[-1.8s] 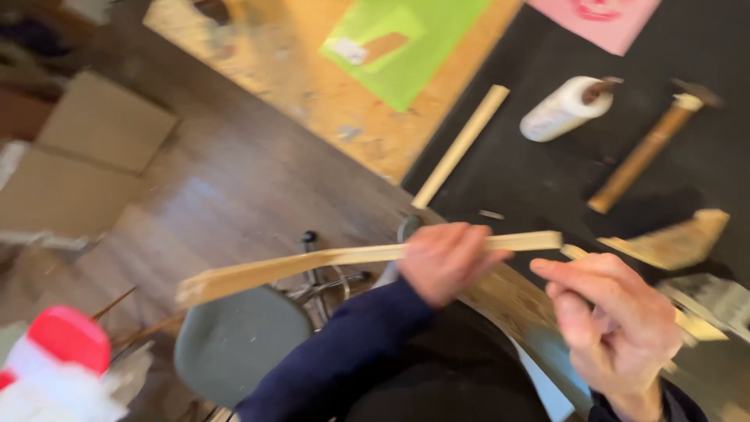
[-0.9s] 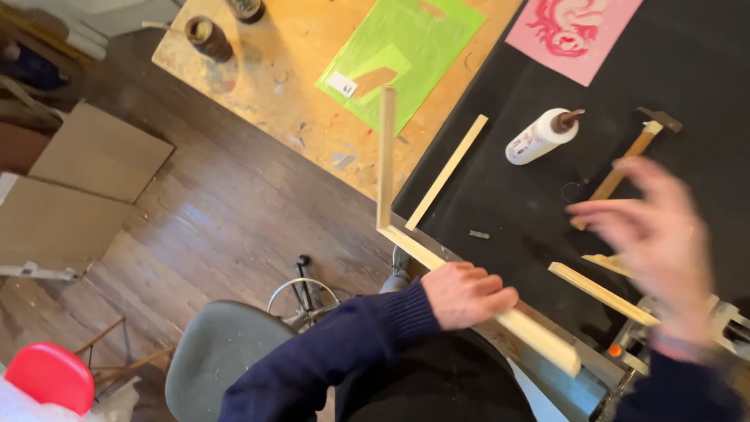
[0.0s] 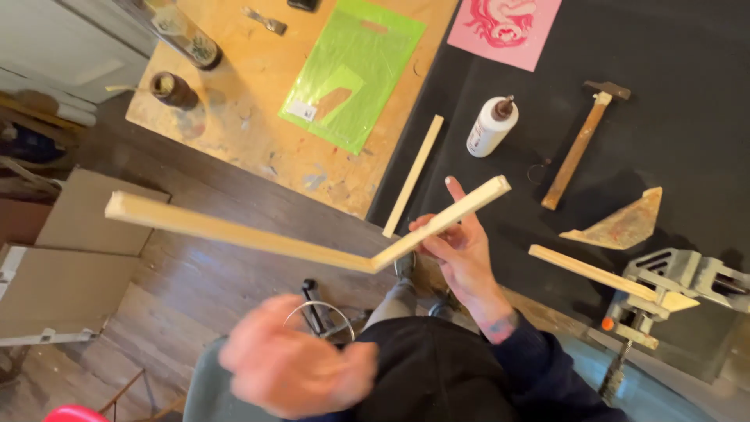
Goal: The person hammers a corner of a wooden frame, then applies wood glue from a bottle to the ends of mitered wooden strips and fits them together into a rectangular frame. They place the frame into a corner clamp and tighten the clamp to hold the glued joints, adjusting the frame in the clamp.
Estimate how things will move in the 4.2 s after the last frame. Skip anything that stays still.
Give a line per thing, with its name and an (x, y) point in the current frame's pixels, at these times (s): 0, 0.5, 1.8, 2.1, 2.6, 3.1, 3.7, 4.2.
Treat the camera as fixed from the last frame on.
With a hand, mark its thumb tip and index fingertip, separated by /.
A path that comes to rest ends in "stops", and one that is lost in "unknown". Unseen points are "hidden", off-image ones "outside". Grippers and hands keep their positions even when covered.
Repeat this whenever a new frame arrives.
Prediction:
L-shaped wooden frame half: (373, 266) (338, 270) (317, 308) (317, 308) (314, 305) (318, 300) (328, 292) (445, 241)
left hand: (309, 341)/(255, 335) (437, 259)/(459, 210) (422, 310)/(448, 264) (424, 314)/(451, 268) (420, 308)/(447, 261) (424, 305)/(451, 255) (427, 303)/(459, 256) (522, 340)/(564, 353)
right hand: (429, 237)/(452, 181) (415, 265)/(440, 200) (502, 294)/(487, 274) (503, 290)/(489, 269) (512, 304)/(497, 287) (500, 313)/(490, 287) (543, 307)/(523, 284) (460, 267)/(460, 200)

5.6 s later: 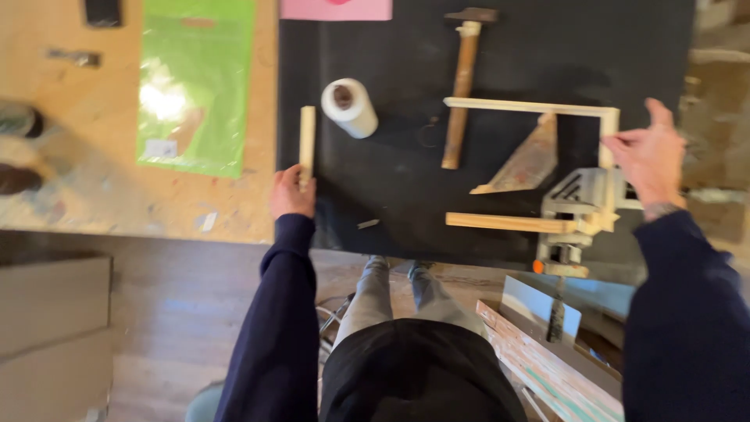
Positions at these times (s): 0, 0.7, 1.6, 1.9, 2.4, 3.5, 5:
L-shaped wooden frame half: (609, 114) (549, 152) stops
L-shaped wooden frame half: (305, 183) (160, 322) (136, 407) outside outside outside (267, 318)
white glue bottle with brown nozzle: (349, 108) (349, 108) (301, 226) (273, 293) (232, 233) (246, 229) (49, 298)
left hand: (313, 180)/(301, 169) (206, 281)/(201, 265) (200, 320)/(182, 324) (206, 346)/(181, 349) (239, 353)/(212, 354) (238, 362)/(206, 356) (370, 276)/(345, 280)
right hand: (607, 139)/(651, 105) (375, 140)/(309, 130) (418, 162)/(423, 124) (262, 301)/(274, 233) (200, 282)/(234, 140) (214, 270)/(244, 148) outside/(22, 271)

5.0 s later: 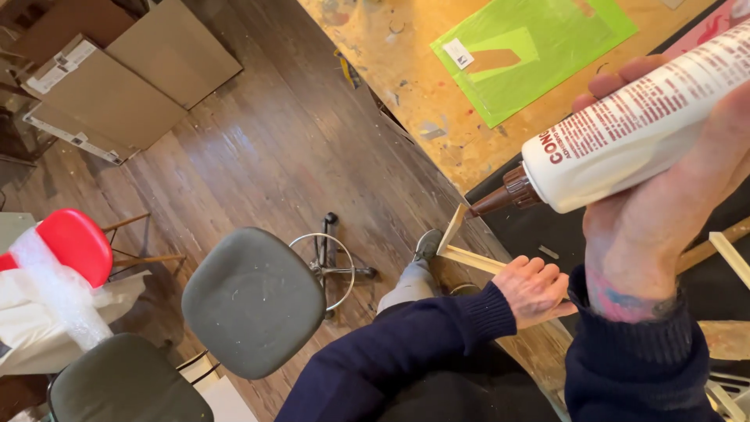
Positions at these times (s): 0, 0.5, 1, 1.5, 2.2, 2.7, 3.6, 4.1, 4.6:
L-shaped wooden frame half: (443, 250) (442, 245) (444, 246) (444, 246) (360, 257) (320, 256) (379, 245) stops
white glue bottle with brown nozzle: (633, 127) (619, 122) (618, 123) (627, 111) (613, 100) (570, 107) (619, 107) stops
left hand: (572, 307)/(547, 290) (565, 305)/(543, 288) (568, 311)/(543, 290) (573, 305)/(544, 288) (486, 285)/(460, 274) (451, 255)/(428, 239) (501, 293)/(487, 257) (507, 302)/(494, 264) (507, 304)/(492, 265)
right hand: (740, 135)/(652, 94) (705, 125)/(665, 63) (713, 127)/(644, 87) (717, 116)/(644, 85) (592, 128)/(583, 53) (540, 131)/(518, 96) (613, 336)/(608, 302) (628, 336)/(623, 307) (631, 338)/(625, 307)

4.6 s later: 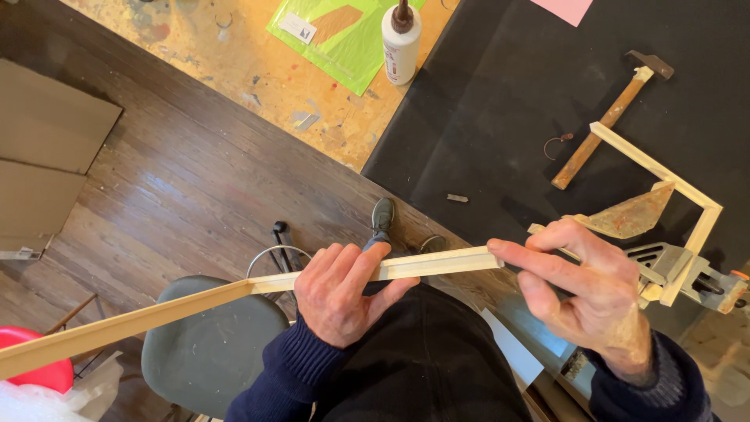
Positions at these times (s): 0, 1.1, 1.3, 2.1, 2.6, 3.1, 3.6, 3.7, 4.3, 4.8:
L-shaped wooden frame half: (250, 286) (252, 287) (251, 287) (251, 288) (244, 286) (339, 299) (356, 265) (359, 248) (325, 246) (305, 263)
left hand: (412, 278)/(381, 246) (412, 279)/(384, 248) (413, 280)/(384, 248) (411, 282)/(381, 250) (408, 276)/(380, 243) (90, 247)/(239, 287) (128, 139)/(275, 146) (78, 216)/(127, 160) (413, 251)/(459, 201) (389, 268)/(434, 227)
right hand: (528, 268)/(510, 242) (530, 271)/(510, 246) (531, 271)/(510, 246) (544, 273)/(522, 246) (564, 297)/(539, 276) (483, 221)/(481, 180) (464, 192)/(469, 140) (473, 190)/(483, 138) (453, 230)/(497, 164) (516, 249)/(509, 227)

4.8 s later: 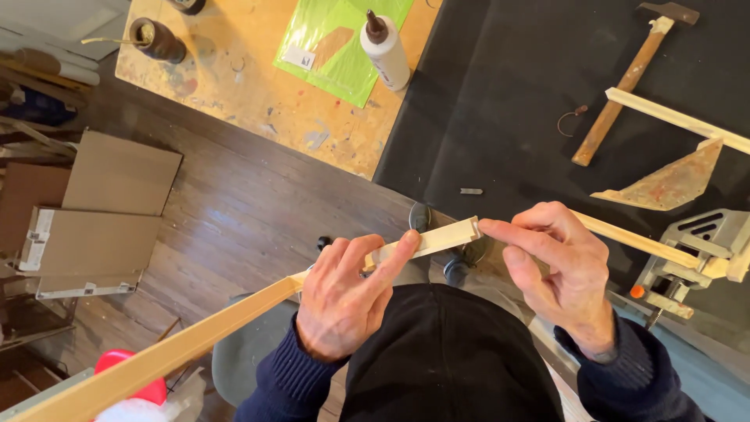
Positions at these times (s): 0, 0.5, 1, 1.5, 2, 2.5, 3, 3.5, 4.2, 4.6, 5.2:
L-shaped wooden frame half: (294, 282) (291, 284) (291, 285) (291, 286) (289, 288) (288, 283) (292, 280) (295, 275) (301, 266) (309, 261) (331, 242)
left hand: (382, 277)/(411, 233) (380, 277)/(406, 231) (380, 276)/(408, 230) (381, 278)/(408, 231) (381, 280)/(408, 233) (380, 282)/(409, 234) (381, 281)/(413, 233) (386, 277)/(421, 229) (390, 276)/(428, 229) (396, 274)/(435, 229) (392, 254)/(436, 221)
right hand: (509, 243)/(495, 222) (520, 248)/(506, 227) (504, 248)/(493, 224) (502, 252)/(488, 228) (506, 243)/(490, 213) (526, 270)/(492, 223) (537, 278)/(507, 226) (522, 288)/(499, 235) (510, 269)/(545, 192) (575, 240)/(644, 169) (477, 256)/(488, 244)

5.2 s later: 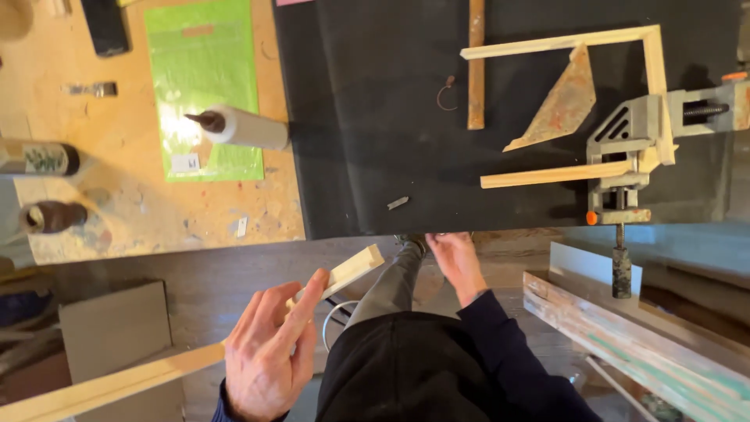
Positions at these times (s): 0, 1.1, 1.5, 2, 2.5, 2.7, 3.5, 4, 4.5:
L-shaped wooden frame half: (225, 351) (409, 263) (629, 276) (714, 221) (537, 189) (477, 156) (448, 141) (472, 115) (498, 99)
wooden-handled hammer: (476, 45) (476, 45) (476, 45) (476, 45) (476, 45) (476, 45) (476, 45) (476, 45) outside
left hand: (305, 317)/(319, 272) (480, 265)/(546, 218) (638, 252)/(720, 211) (724, 259)/outside (493, 53)/(515, 15) (438, 64)/(447, 41) (426, 89)/(420, 74) (428, 69)/(429, 56) (466, 62)/(449, 45)
right hand: (442, 236)/(446, 220) (636, 282)/(621, 262) (702, 193)/(684, 192) (676, 201)/(652, 191) (713, 146)/(736, 83) (636, 126)/(638, 69) (583, 124)/(561, 86) (651, 100)/(657, 44) (670, 106)/(698, 45)

